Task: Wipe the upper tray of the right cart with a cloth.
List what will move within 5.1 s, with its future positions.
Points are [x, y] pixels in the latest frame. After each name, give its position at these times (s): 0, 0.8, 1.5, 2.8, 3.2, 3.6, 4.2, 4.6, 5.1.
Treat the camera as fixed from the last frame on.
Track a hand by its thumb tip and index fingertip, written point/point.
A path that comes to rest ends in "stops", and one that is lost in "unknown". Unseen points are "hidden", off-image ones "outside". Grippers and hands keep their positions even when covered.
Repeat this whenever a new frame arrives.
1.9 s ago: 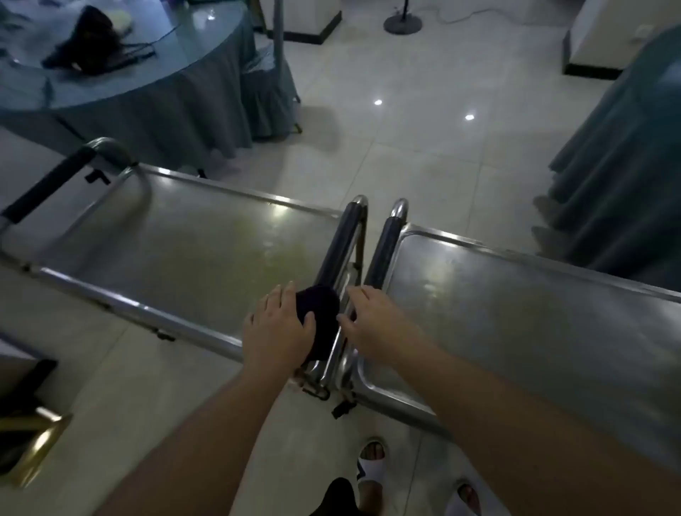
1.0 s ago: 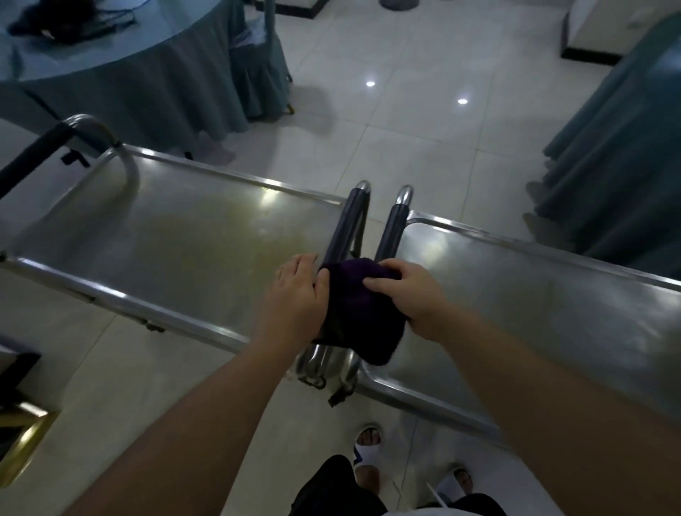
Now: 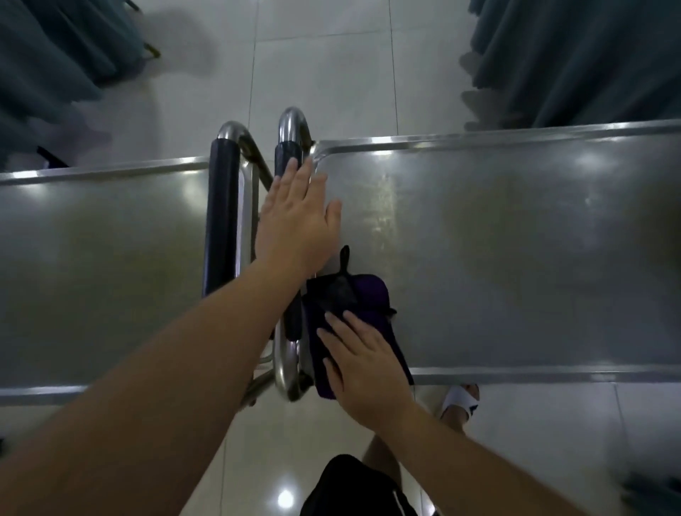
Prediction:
purple and black cloth: [351, 332] [348, 162] [395, 308] [469, 226] [478, 188] [523, 336] [528, 168] [588, 305] [445, 327]
left hand: [333, 198]/[318, 164] [323, 191]/[298, 154] [327, 193]/[302, 157] stops
right hand: [325, 358]/[323, 329] [315, 177]/[322, 147] [365, 325]/[360, 287] [437, 243]/[438, 209] [444, 199]/[448, 168] [495, 360]/[487, 320] [498, 177]/[499, 147] [554, 316]/[553, 281] [406, 340]/[419, 298]

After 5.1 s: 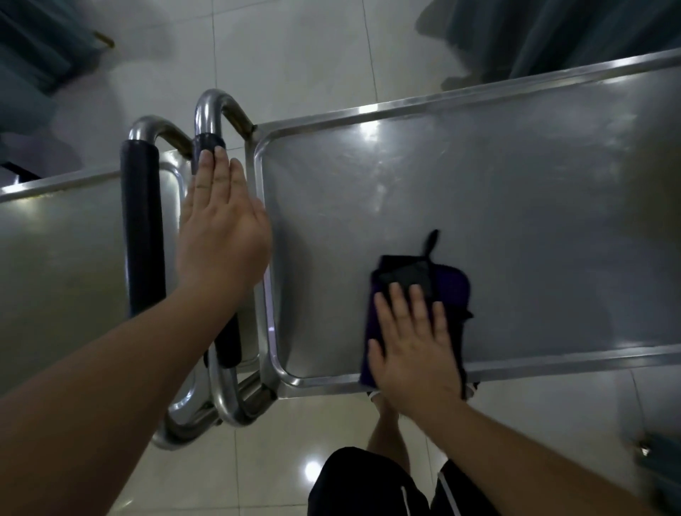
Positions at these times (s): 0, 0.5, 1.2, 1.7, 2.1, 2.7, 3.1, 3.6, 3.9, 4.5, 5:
purple and black cloth: [417, 323] [300, 331] [487, 220] [317, 273] [560, 154] [284, 215] [537, 120] [328, 141] [289, 179] [337, 328] [451, 307]
left hand: [253, 193]/[227, 154] [255, 196]/[227, 156] [254, 191]/[227, 152] [260, 192]/[230, 154] [260, 192]/[229, 154] [247, 191]/[225, 150] [255, 193]/[231, 155] [248, 194]/[226, 154] [247, 194]/[225, 152] [256, 193]/[231, 151] [283, 210]/[272, 170]
right hand: [376, 342]/[387, 294] [274, 362]/[259, 321] [442, 210]/[480, 191] [292, 306]/[274, 273] [517, 148]/[549, 123] [255, 253]/[239, 216] [496, 115]/[527, 89] [284, 145]/[293, 109] [254, 212]/[252, 168] [309, 358]/[299, 317] [413, 328]/[413, 281]

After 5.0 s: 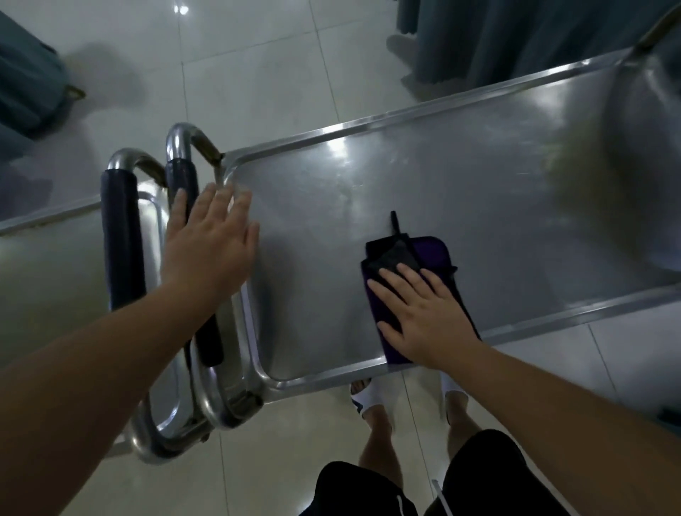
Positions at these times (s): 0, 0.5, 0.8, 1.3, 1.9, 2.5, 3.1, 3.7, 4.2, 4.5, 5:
purple and black cloth: [415, 298] [465, 279] [541, 260] outside [547, 235] [658, 142] [473, 171] [580, 101] [422, 140] [529, 98] [654, 97]
left hand: [253, 220]/[241, 187] [380, 246]/[364, 220] [433, 236]/[413, 214] [450, 219]/[426, 196] [450, 221]/[419, 198] [451, 224]/[419, 200] [456, 223]/[419, 202] [456, 225]/[419, 202] [452, 231]/[419, 203] stops
right hand: [384, 321]/[379, 278] [434, 297]/[425, 260] [510, 276]/[499, 240] [653, 235]/[641, 199] [510, 250]/[506, 213] [615, 150]/[620, 122] [465, 191]/[437, 175] [545, 101]/[559, 76] [412, 162]/[387, 140] [502, 106]/[492, 75] [623, 103]/[637, 76]

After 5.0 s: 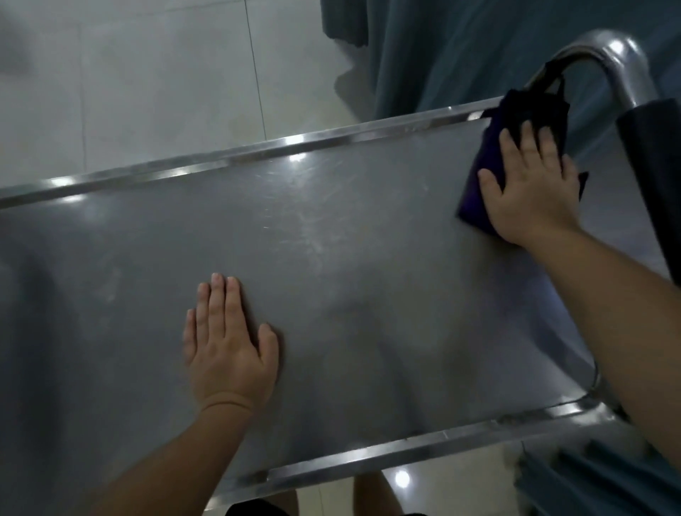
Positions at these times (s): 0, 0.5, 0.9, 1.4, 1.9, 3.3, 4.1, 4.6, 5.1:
purple and black cloth: [524, 166] [565, 363] [496, 252] [459, 170] [455, 351] [342, 354] [280, 366] [221, 231] [202, 348]
left hand: [258, 323]/[222, 282] [258, 323]/[223, 281] [259, 322]/[220, 280] [258, 321]/[222, 280] [258, 319]/[220, 279] [108, 325]/[84, 289] stops
right hand: [486, 170]/[511, 132] [525, 378]/[543, 330] [458, 271]/[458, 226] [419, 187]/[429, 143] [424, 376]/[417, 322] [307, 379]/[308, 324] [245, 391]/[252, 335] [179, 254]/[193, 204] [171, 390]/[174, 323]

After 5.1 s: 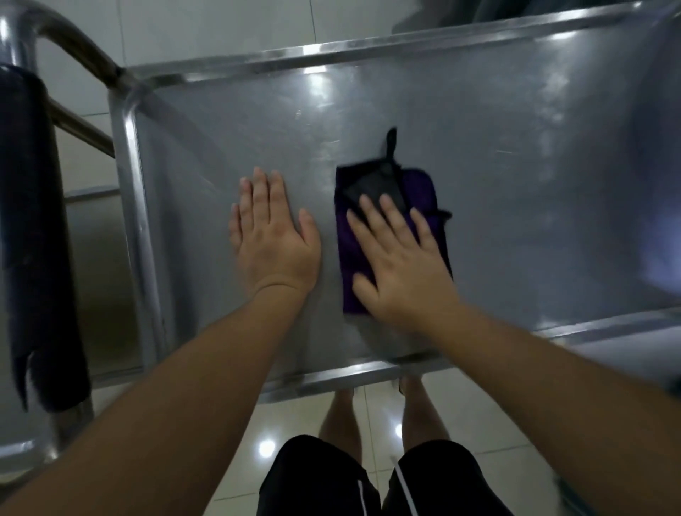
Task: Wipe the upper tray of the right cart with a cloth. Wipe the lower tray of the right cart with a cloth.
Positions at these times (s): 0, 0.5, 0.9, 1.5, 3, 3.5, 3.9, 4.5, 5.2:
purple and black cloth: [389, 236] [388, 338] [400, 372] outside [255, 315] [288, 319] [282, 272] [295, 248] [265, 313]
left hand: [297, 210]/[265, 173] [301, 223]/[273, 194] [327, 400]/[306, 353] outside [226, 347]/[232, 351] [227, 350]/[229, 351] [226, 351]/[230, 354] [225, 350]/[228, 354] [228, 354]/[225, 359]
right hand: [358, 275]/[357, 213] [374, 392]/[355, 328] [408, 407]/[372, 379] outside [249, 331]/[234, 313] [273, 341]/[265, 311] [255, 288]/[258, 258] [268, 260]/[271, 232] [253, 331]/[241, 307]

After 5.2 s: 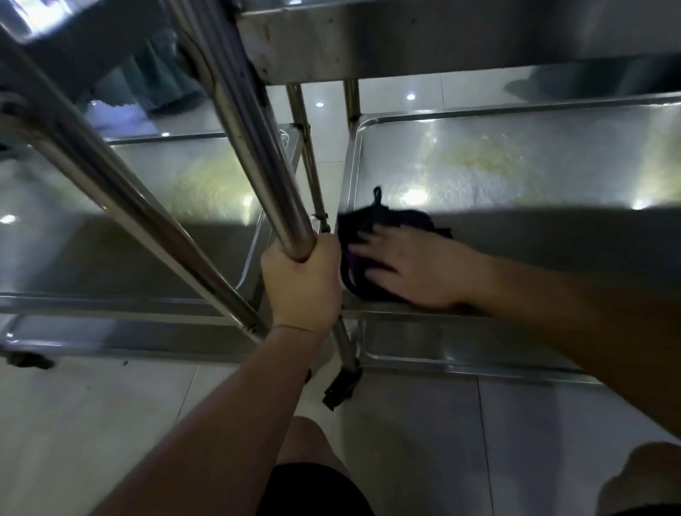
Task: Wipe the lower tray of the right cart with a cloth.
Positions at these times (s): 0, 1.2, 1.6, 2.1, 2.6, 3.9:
purple and black cloth: [387, 251] [498, 286] [632, 291] outside outside outside
left hand: [331, 244]/[318, 267] [333, 250]/[308, 257] [511, 324]/[498, 306] outside outside outside
right hand: [364, 271]/[351, 243] [463, 324]/[446, 278] [595, 328]/[564, 281] outside outside outside

